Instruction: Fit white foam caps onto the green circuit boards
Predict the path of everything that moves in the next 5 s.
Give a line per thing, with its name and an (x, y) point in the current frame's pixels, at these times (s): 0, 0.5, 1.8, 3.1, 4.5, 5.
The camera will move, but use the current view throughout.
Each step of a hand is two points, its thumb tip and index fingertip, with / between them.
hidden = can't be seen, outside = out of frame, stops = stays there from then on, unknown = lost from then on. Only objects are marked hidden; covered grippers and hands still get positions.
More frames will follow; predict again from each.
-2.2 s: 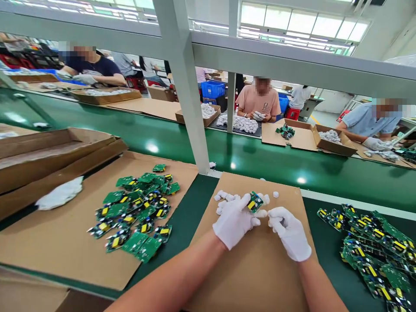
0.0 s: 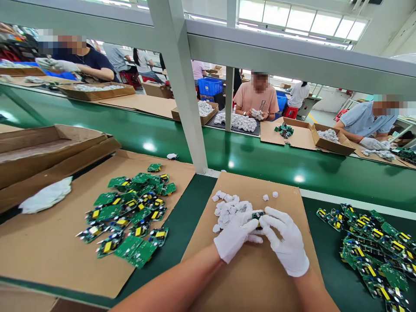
green circuit board: (257, 216) (258, 218) (258, 221) (262, 222) stops
right hand: (266, 226)/(263, 216) (268, 227)/(276, 201) (259, 234)/(261, 208) (262, 223)/(257, 211) (272, 220)/(262, 212) (265, 225)/(260, 211)

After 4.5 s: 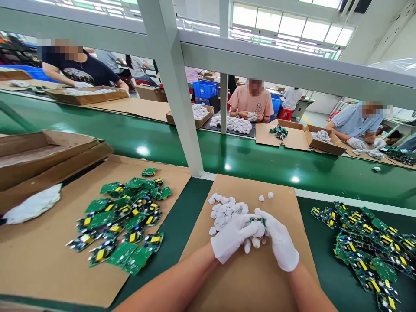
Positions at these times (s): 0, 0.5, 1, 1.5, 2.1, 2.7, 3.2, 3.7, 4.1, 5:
green circuit board: (257, 222) (260, 222) hidden (249, 172) (133, 154) stops
green circuit board: hidden hidden hidden hidden hidden hidden (214, 189) (254, 220) (252, 220) (252, 217)
white foam cap: (258, 230) (259, 228) hidden (249, 172) (133, 152) stops
left hand: (264, 228)/(265, 235) (261, 224)/(269, 229) (254, 212)/(259, 215) (246, 172)/(242, 168) (222, 183)/(224, 172) (166, 200)/(170, 190) (215, 193)/(216, 182) (254, 218)/(258, 218) stops
right hand: (267, 220)/(257, 213) (260, 225)/(256, 211) (274, 216)/(269, 203) (273, 226)/(263, 215) (277, 225)/(273, 220) (271, 220)/(270, 216) (269, 216)/(267, 219) (269, 218)/(266, 214) (268, 221)/(264, 220) (268, 224)/(265, 213)

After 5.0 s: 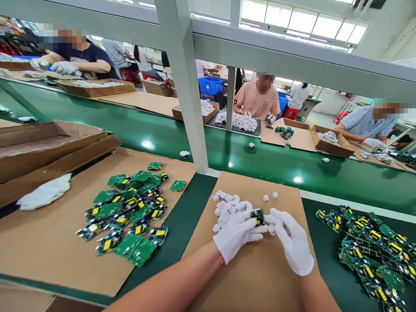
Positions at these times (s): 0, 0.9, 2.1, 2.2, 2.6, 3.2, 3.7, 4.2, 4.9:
green circuit board: (257, 217) (254, 217) (264, 223) (265, 224) (259, 221) (270, 221) (270, 231) (272, 235) (270, 226)
left hand: (261, 219)/(263, 216) (261, 218)/(263, 216) (264, 223)/(268, 228) (264, 221)/(266, 230) (264, 221)/(265, 227) (266, 223)/(272, 229) (263, 227)/(266, 228) (263, 228)/(264, 232) (264, 224)/(269, 226)
right hand: (274, 224)/(271, 214) (267, 224)/(263, 216) (260, 228)/(259, 210) (260, 232)/(262, 208) (259, 229)/(254, 225) (261, 225)/(258, 209) (264, 222)/(258, 211) (266, 224)/(257, 212) (269, 219)/(259, 212)

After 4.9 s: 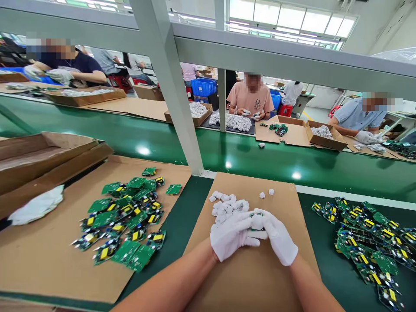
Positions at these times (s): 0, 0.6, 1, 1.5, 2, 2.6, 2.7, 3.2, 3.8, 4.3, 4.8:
green circuit board: (257, 221) (258, 219) (254, 219) (255, 216) (258, 219) (240, 167) (243, 167) (225, 167) stops
green circuit board: (174, 189) (174, 189) (174, 189) (174, 189) (174, 189) (174, 189) (174, 189) (174, 189) (173, 187) (260, 240) (261, 263)
white foam cap: (257, 221) (257, 224) (256, 223) (254, 222) (257, 223) (241, 169) (244, 168) (224, 165) stops
left hand: (259, 220)/(264, 223) (260, 218)/(268, 225) (264, 223)/(270, 232) (260, 219)/(264, 229) (257, 214)/(257, 221) (245, 170)/(237, 160) (246, 167)/(241, 161) (230, 177)/(232, 171) (183, 193)/(186, 182) (258, 224)/(268, 226) (265, 253)/(278, 258)
right hand: (264, 215)/(255, 210) (256, 223)/(249, 217) (258, 220)/(247, 217) (255, 222)/(248, 218) (264, 218)/(260, 204) (254, 228)/(250, 216) (256, 227)/(253, 221) (259, 221)/(258, 220) (266, 209)/(266, 210) (275, 212)/(270, 206) (271, 225)/(274, 206)

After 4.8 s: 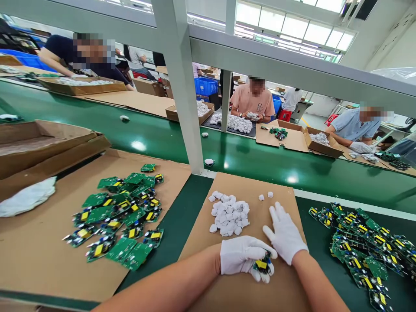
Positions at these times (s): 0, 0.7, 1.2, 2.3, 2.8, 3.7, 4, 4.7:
green circuit board: (263, 263) (263, 262) (253, 224) (250, 219) (249, 220) (250, 220) (249, 220) (255, 222)
left hand: (265, 254)/(277, 259) (267, 246)/(277, 253) (256, 228)/(262, 220) (257, 222)/(262, 218) (261, 226)/(259, 231) (260, 225)/(260, 227) (260, 226)/(259, 231) (258, 222)/(261, 231)
right hand: (269, 227)/(272, 209) (269, 230)/(271, 210) (276, 211)/(277, 205) (262, 226)/(258, 217) (252, 233)/(257, 208) (251, 229)/(245, 224) (257, 232)/(263, 205) (251, 229)/(249, 213)

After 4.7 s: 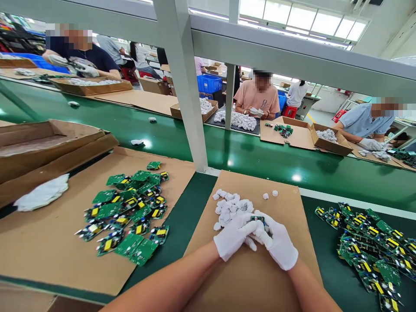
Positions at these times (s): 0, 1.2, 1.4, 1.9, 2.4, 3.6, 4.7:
green circuit board: (259, 222) (261, 228) (259, 225) (256, 223) (262, 225) (251, 208) (233, 172)
white foam cap: hidden hidden hidden hidden (261, 228) (252, 213) (233, 170)
left hand: (263, 222)/(266, 231) (264, 230)/(267, 230) (265, 227)/(270, 230) (269, 230)/(272, 234) (258, 215)/(269, 228) (260, 212)/(258, 213) (236, 182)/(240, 174)
right hand: (256, 228)/(253, 212) (265, 223)/(258, 213) (265, 219)/(256, 212) (263, 220)/(253, 219) (258, 224)/(253, 216) (266, 217)/(264, 205) (262, 221)/(262, 216)

